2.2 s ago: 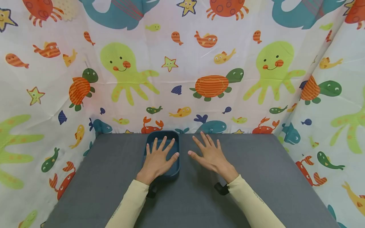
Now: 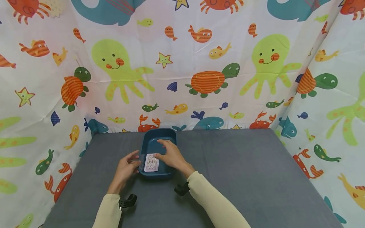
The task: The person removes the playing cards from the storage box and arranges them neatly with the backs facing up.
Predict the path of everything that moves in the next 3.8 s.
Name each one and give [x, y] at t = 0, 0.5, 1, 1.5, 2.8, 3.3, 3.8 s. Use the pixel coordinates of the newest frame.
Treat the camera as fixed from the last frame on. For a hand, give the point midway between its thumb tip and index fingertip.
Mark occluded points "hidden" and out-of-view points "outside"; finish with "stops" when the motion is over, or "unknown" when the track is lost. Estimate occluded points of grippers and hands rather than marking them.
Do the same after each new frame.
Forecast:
playing card with patterned back: [152, 163] [152, 163] [152, 163] [152, 162] [152, 153] [161, 155] [173, 152]
right hand: [158, 147] [154, 154] [155, 156] [157, 158] [159, 144] [167, 145] [179, 142]

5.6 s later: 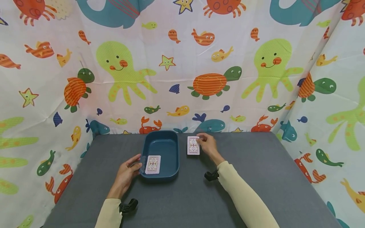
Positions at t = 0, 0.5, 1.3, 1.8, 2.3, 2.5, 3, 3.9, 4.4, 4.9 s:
right hand: [198, 137] [192, 137] [193, 139] [193, 138] [194, 137] [194, 137] [193, 140] [184, 147] [174, 149] [162, 151]

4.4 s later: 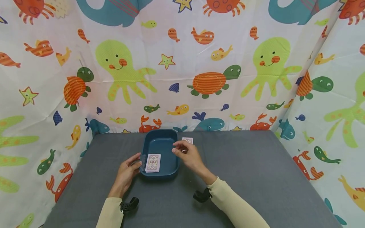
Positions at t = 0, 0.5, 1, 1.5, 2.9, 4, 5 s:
playing card with patterned back: [153, 163] [153, 163] [153, 163] [153, 163] [153, 163] [153, 159] [153, 155]
right hand: [175, 147] [162, 149] [156, 149] [154, 148] [158, 156] [158, 153] [158, 145]

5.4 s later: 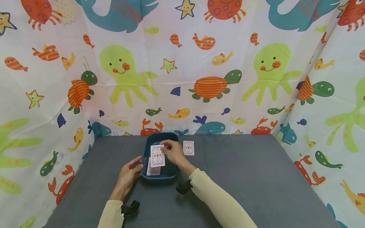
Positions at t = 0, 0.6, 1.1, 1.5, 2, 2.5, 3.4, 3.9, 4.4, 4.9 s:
playing card with patterned back: [157, 156] [168, 156] [180, 155] [189, 155] [199, 153] [206, 151] [206, 147] stops
right hand: [162, 146] [173, 145] [184, 145] [193, 145] [204, 144] [210, 143] stops

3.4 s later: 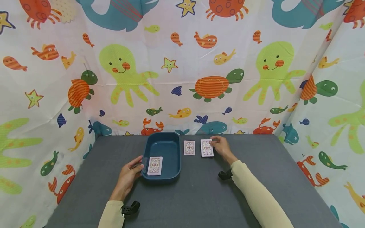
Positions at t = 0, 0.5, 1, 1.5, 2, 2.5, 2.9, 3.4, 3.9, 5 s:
right hand: [211, 140] [210, 140] [210, 141] [210, 140] [210, 138] [205, 140] [204, 141] [198, 142] [190, 145] [168, 151]

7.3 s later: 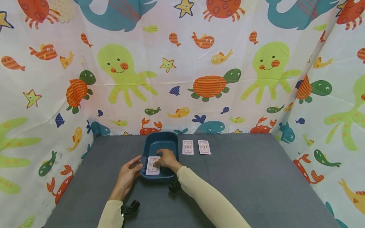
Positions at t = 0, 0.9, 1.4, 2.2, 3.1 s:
playing card with patterned back: [153, 165] [153, 162] [152, 163] [153, 156] [166, 158]
right hand: [158, 158] [159, 157] [159, 155] [160, 148] [172, 148]

